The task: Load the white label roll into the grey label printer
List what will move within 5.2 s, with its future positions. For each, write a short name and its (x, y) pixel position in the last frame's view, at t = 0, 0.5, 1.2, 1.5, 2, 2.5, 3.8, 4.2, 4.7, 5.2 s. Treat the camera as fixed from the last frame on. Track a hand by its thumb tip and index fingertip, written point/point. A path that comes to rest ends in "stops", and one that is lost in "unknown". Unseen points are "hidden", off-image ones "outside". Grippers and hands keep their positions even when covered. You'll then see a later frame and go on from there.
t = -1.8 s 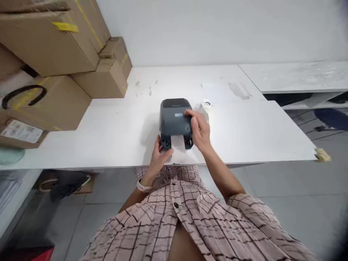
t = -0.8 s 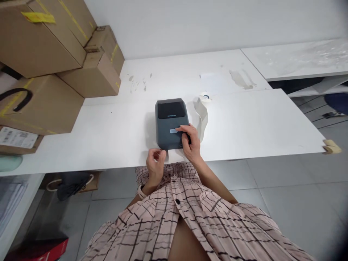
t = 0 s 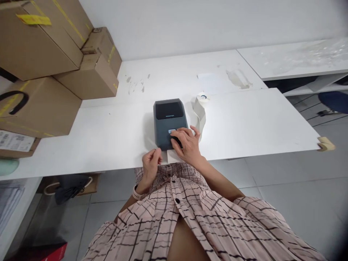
grey label printer: (170, 124) (172, 122) (167, 107) stops
large white label roll: (203, 100) (203, 100) (203, 100) (203, 100) (203, 100) (203, 100) (203, 102) (189, 110) (169, 121) (168, 120)
small white paper roll: (173, 157) (173, 157) (173, 157) (173, 157) (173, 157) (168, 128) (208, 124) stops
left hand: (160, 148)/(161, 160) (159, 128)/(157, 122) (163, 123)/(156, 114) (164, 124)/(157, 114) (164, 124)/(160, 114) (159, 126)/(159, 115) (159, 125)/(154, 114) (158, 124)/(155, 115) stops
right hand: (173, 139)/(169, 135) (200, 119)/(197, 100) (160, 81)/(183, 38) (164, 78)/(179, 45) (170, 85)/(171, 65) (167, 126)/(167, 126) (204, 110)/(206, 97) unknown

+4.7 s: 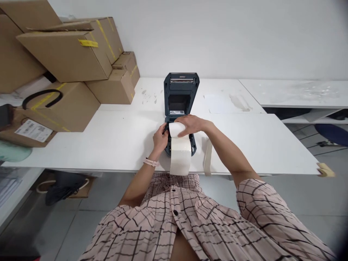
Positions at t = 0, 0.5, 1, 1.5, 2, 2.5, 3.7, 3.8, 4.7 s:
grey label printer: (180, 115) (180, 116) (179, 117) (180, 116) (180, 117) (180, 132) stops
large white label roll: (177, 130) (178, 129) (179, 129) (179, 128) (182, 163) stops
left hand: (167, 131)/(167, 123) (166, 130)/(168, 123) (175, 136)/(168, 125) (175, 140)/(168, 128) (177, 151)/(166, 134) unknown
right hand: (178, 136)/(174, 125) (175, 141)/(171, 131) (176, 155)/(172, 144) (174, 157)/(172, 145) (207, 78)/(200, 72) (196, 132)/(186, 125) (190, 140)/(194, 129) (190, 140)/(193, 129) (184, 145)/(182, 136)

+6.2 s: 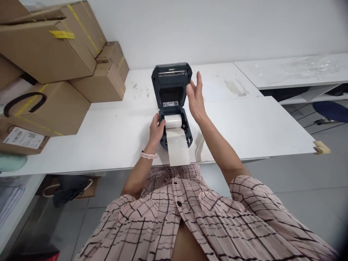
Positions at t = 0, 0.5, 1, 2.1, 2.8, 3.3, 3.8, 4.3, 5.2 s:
large white label roll: (173, 122) (173, 122) (172, 122) (193, 112) stops
small white paper roll: (210, 126) (210, 126) (210, 126) (210, 126) (178, 119) (173, 125) stops
left hand: (164, 118)/(158, 110) (165, 127)/(161, 116) (164, 128)/(163, 115) (163, 128)/(160, 116) (163, 128)/(160, 116) (164, 127)/(161, 115) (166, 127)/(162, 115) (165, 127)/(162, 115) (168, 125)/(161, 114)
right hand: (184, 94)/(196, 70) (177, 101)/(179, 85) (173, 129)/(161, 110) (215, 125)/(213, 113) (182, 124)/(178, 119) (176, 135)/(170, 133) (178, 147)/(173, 142) (180, 147)/(174, 145) (182, 152)/(175, 146)

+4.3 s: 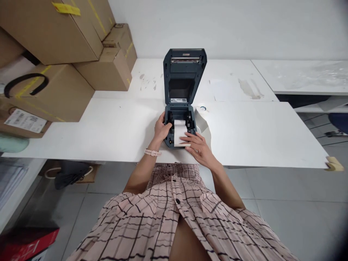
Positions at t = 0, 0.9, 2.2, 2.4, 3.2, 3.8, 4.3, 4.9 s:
grey label printer: (181, 103) (181, 103) (181, 104) (183, 109) (181, 123) (181, 123) (181, 123) (182, 113)
small white paper roll: (180, 123) (179, 124) (184, 155) stops
left hand: (170, 124)/(168, 111) (173, 122)/(167, 110) (180, 151)/(161, 132) (171, 145)/(157, 132) (175, 130)/(165, 119) (185, 151)/(180, 160) (164, 140)/(164, 149) (173, 123)/(166, 114)
right hand: (185, 148)/(178, 145) (186, 153)/(179, 146) (219, 25)/(192, 38) (220, 59)/(192, 65) (191, 134)/(183, 129) (190, 136)/(182, 129) (179, 138)/(179, 132) (222, 96)/(214, 71)

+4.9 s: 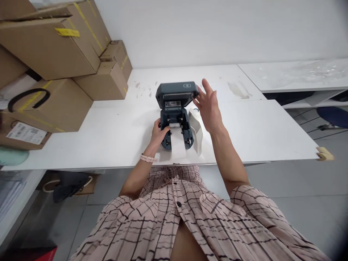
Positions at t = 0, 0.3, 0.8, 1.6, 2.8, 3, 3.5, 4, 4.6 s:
grey label printer: (176, 116) (175, 109) (175, 108) (175, 109) (175, 109) (175, 105) (176, 108) (175, 109) (175, 111)
large white label roll: (195, 113) (195, 113) (195, 113) (195, 113) (195, 104) (176, 116) (175, 123) (174, 122) (180, 156)
small white paper roll: (175, 126) (175, 126) (174, 126) (229, 124) (200, 120) stops
right hand: (208, 97)/(200, 77) (194, 74)/(192, 60) (175, 123)/(171, 124) (229, 130)/(227, 122) (191, 116)/(196, 97) (178, 124)/(172, 109) (172, 129)/(166, 118) (176, 148)/(171, 140) (196, 68)/(181, 61)

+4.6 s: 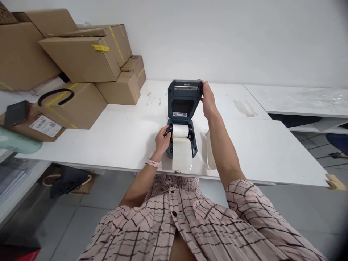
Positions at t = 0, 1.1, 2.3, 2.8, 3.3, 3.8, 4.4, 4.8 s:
grey label printer: (182, 120) (183, 127) (182, 129) (182, 134) stops
left hand: (170, 132)/(169, 125) (197, 162)/(192, 139) (192, 163)/(192, 149) (173, 146)/(163, 134) (175, 145)/(166, 135) (185, 161)/(180, 169) (168, 148)/(164, 139) (176, 153)/(165, 137)
right hand: (206, 84)/(193, 77) (203, 117)/(189, 111) (202, 124)/(190, 118) (192, 143)/(196, 130) (192, 144)/(199, 133) (193, 143)/(186, 137) (178, 146)/(178, 143) (199, 150)/(199, 140)

